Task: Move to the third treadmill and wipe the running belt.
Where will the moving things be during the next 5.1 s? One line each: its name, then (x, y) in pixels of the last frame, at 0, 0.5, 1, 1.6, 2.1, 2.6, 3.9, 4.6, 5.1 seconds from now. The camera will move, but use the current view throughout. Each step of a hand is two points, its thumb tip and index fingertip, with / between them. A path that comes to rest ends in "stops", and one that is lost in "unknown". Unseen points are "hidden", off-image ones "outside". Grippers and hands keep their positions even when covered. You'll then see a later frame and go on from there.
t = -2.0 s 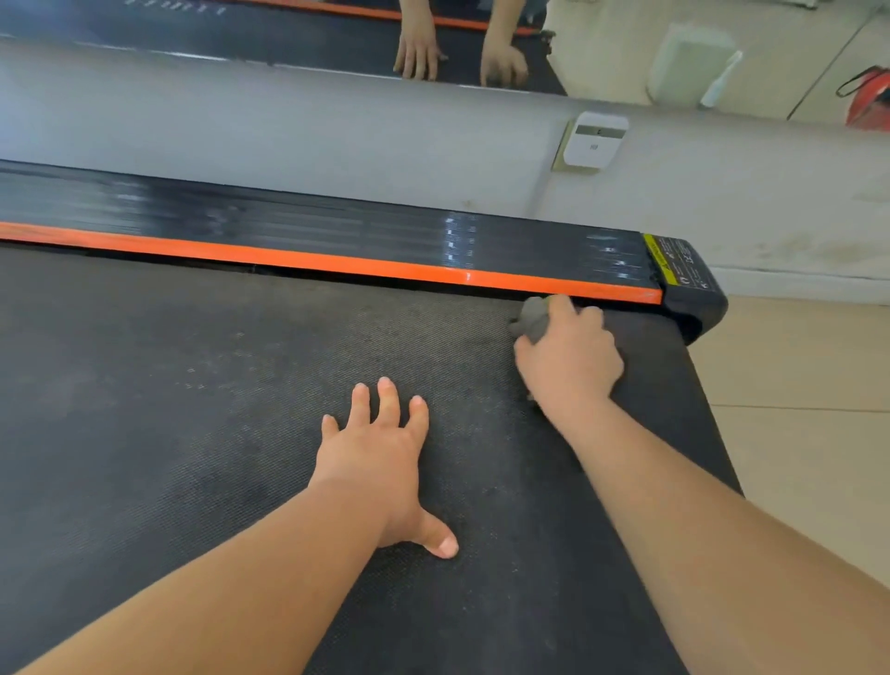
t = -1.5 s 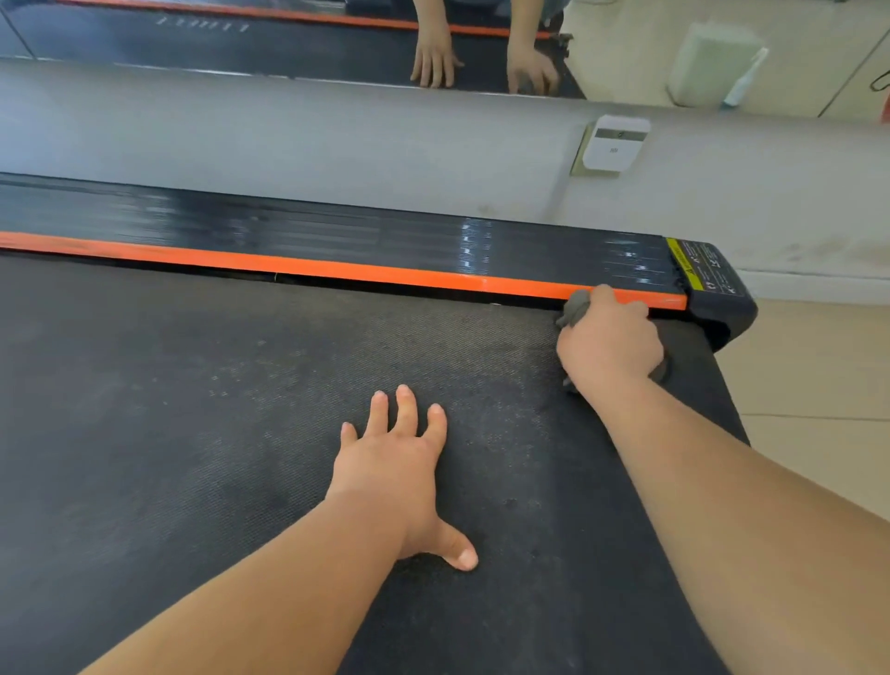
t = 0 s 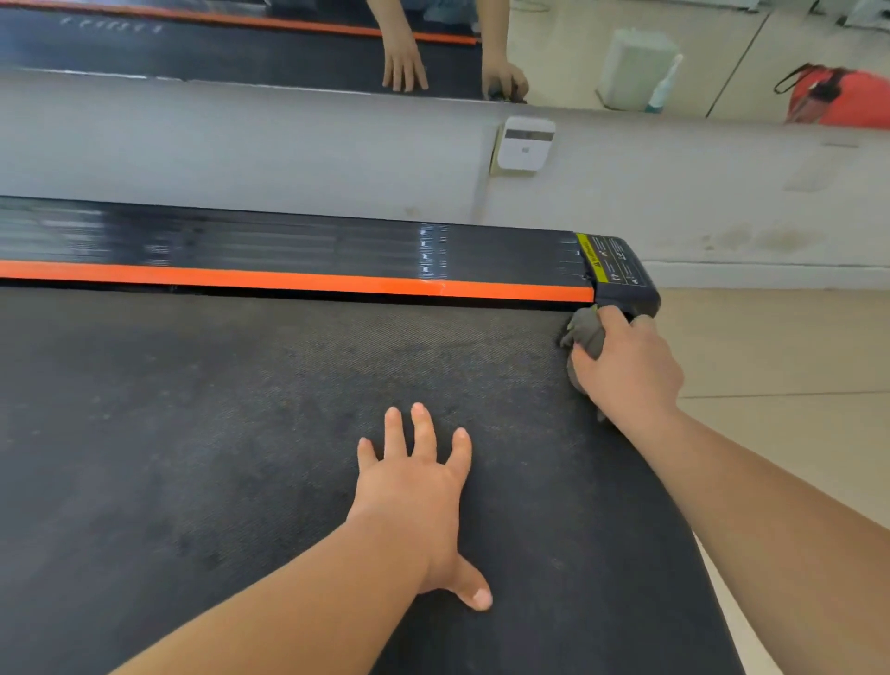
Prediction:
gray and green rag: (588, 345) (574, 464) (508, 314) (587, 381) (510, 435) (454, 349) (383, 373) (521, 514) (343, 496)
left hand: (483, 592)/(462, 419) (487, 591)/(463, 418) (482, 586)/(464, 417) (485, 592)/(461, 418) (478, 577)/(460, 422) (317, 534)/(251, 403) (313, 528)/(250, 404) (185, 548)/(207, 458) (107, 612)/(137, 534)
right hand: (580, 341)/(600, 321) (554, 483)/(573, 447) (494, 312)/(514, 290) (573, 381)/(593, 365) (490, 444)/(513, 407) (440, 347)/(464, 327) (370, 381)/(385, 351) (495, 510)/(525, 479) (334, 513)/(353, 464)

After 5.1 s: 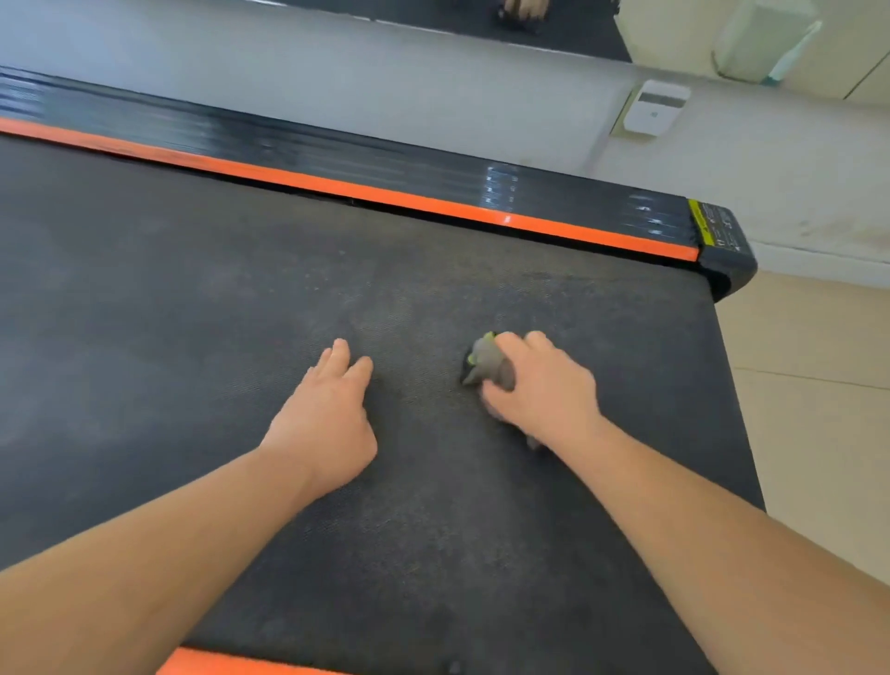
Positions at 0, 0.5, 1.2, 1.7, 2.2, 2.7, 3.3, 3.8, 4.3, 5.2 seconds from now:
gray and green rag: (492, 372) (439, 574) (356, 553) outside outside outside outside (827, 492) (745, 361) (731, 306)
left hand: (355, 406)/(361, 366) (445, 653)/(434, 525) (342, 580)/(322, 513) outside/(560, 663) outside/(554, 669) outside outside (815, 468)/(809, 434) (750, 496)/(705, 383) (738, 494)/(700, 386)
right hand: (486, 381)/(500, 351) (421, 618)/(414, 518) (559, 587)/(540, 579) (599, 577)/(583, 584) (607, 571)/(591, 571) (594, 584)/(584, 595) (809, 631)/(791, 628) (826, 431)/(797, 437) (722, 358)/(751, 333) (726, 308)/(743, 301)

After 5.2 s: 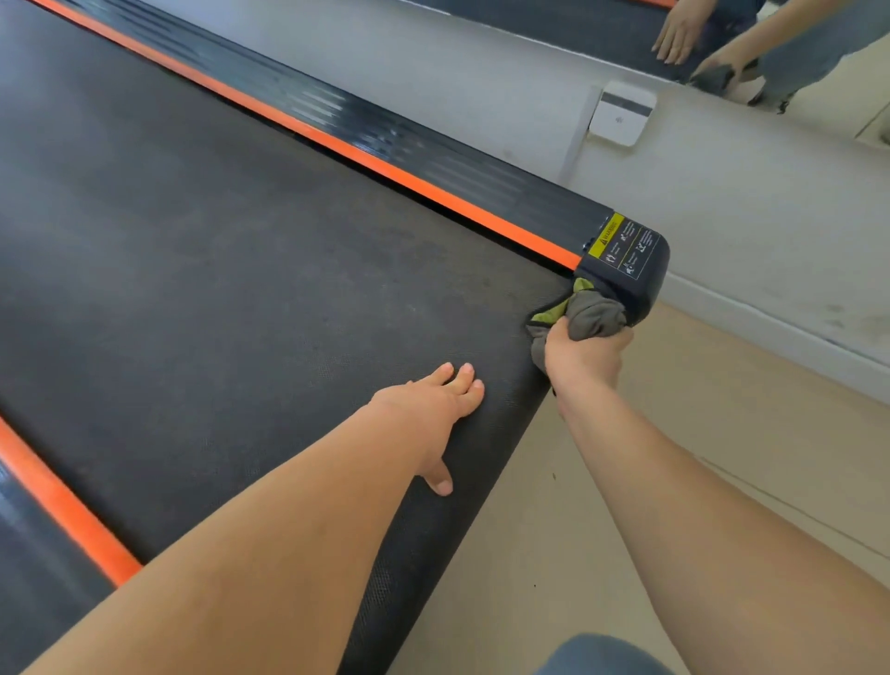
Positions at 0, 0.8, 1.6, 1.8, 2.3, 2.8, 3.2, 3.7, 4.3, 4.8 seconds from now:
gray and green rag: (580, 320) (478, 419) (307, 652) (504, 460) (421, 568) (572, 329) (594, 294) (455, 582) (389, 374) outside
left hand: (440, 485)/(482, 377) (329, 576)/(358, 494) (266, 586)/(313, 540) (295, 579)/(325, 520) (366, 548)/(396, 497) (420, 542)/(427, 409) (415, 543)/(424, 412) (403, 547)/(405, 429) (284, 572)/(286, 471) outside/(276, 574)
right hand: (564, 317)/(605, 324) (461, 427)/(510, 418) outside/(320, 648) (467, 458)/(528, 455) (401, 569)/(426, 551) (553, 321)/(612, 324) (577, 297)/(623, 296) (444, 574)/(468, 578) (388, 403)/(408, 369) outside

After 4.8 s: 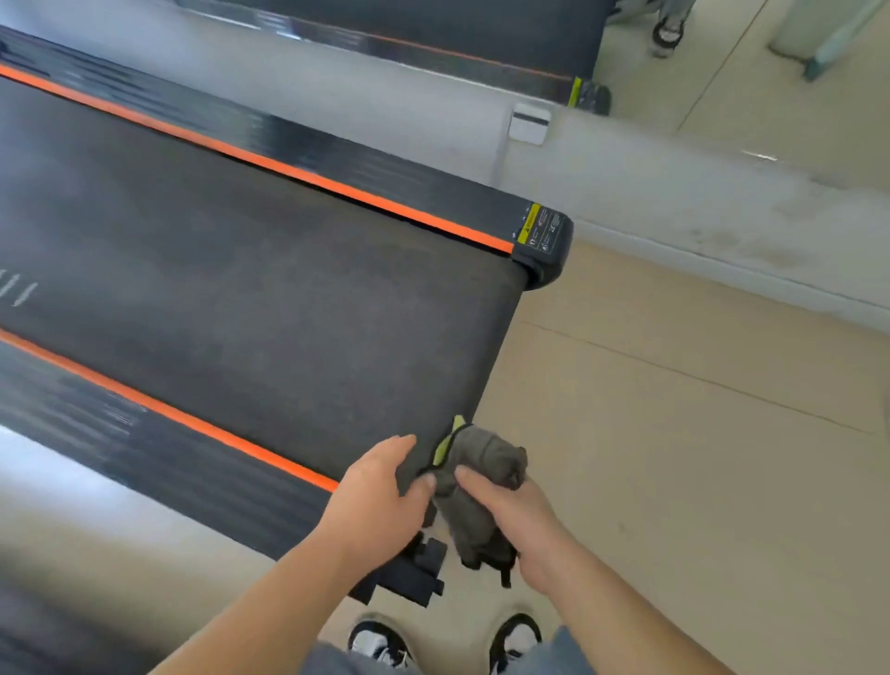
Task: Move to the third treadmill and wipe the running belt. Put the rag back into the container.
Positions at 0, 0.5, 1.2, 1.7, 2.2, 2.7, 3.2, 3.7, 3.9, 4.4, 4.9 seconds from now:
gray and green rag: (476, 487) hidden hidden hidden hidden hidden hidden hidden hidden hidden outside

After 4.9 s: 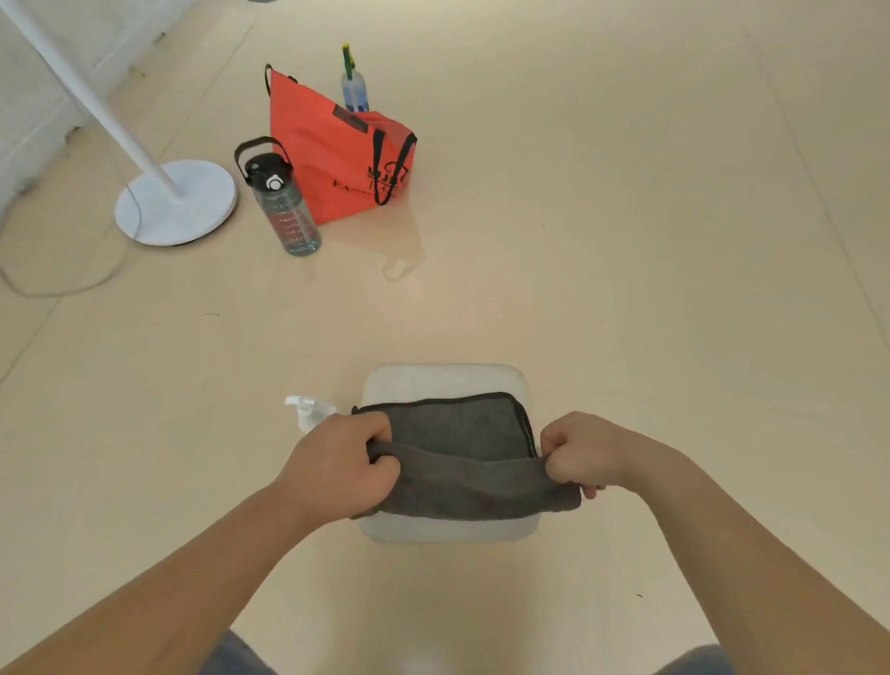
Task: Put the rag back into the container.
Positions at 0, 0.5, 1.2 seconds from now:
gray and green rag: (462, 459) (444, 443) (442, 443)
left hand: (380, 462)/(372, 464) (379, 431)/(356, 442) (459, 406)/(438, 375)
right hand: (575, 472)/(564, 473) (505, 418)/(506, 383) (486, 402)/(490, 394)

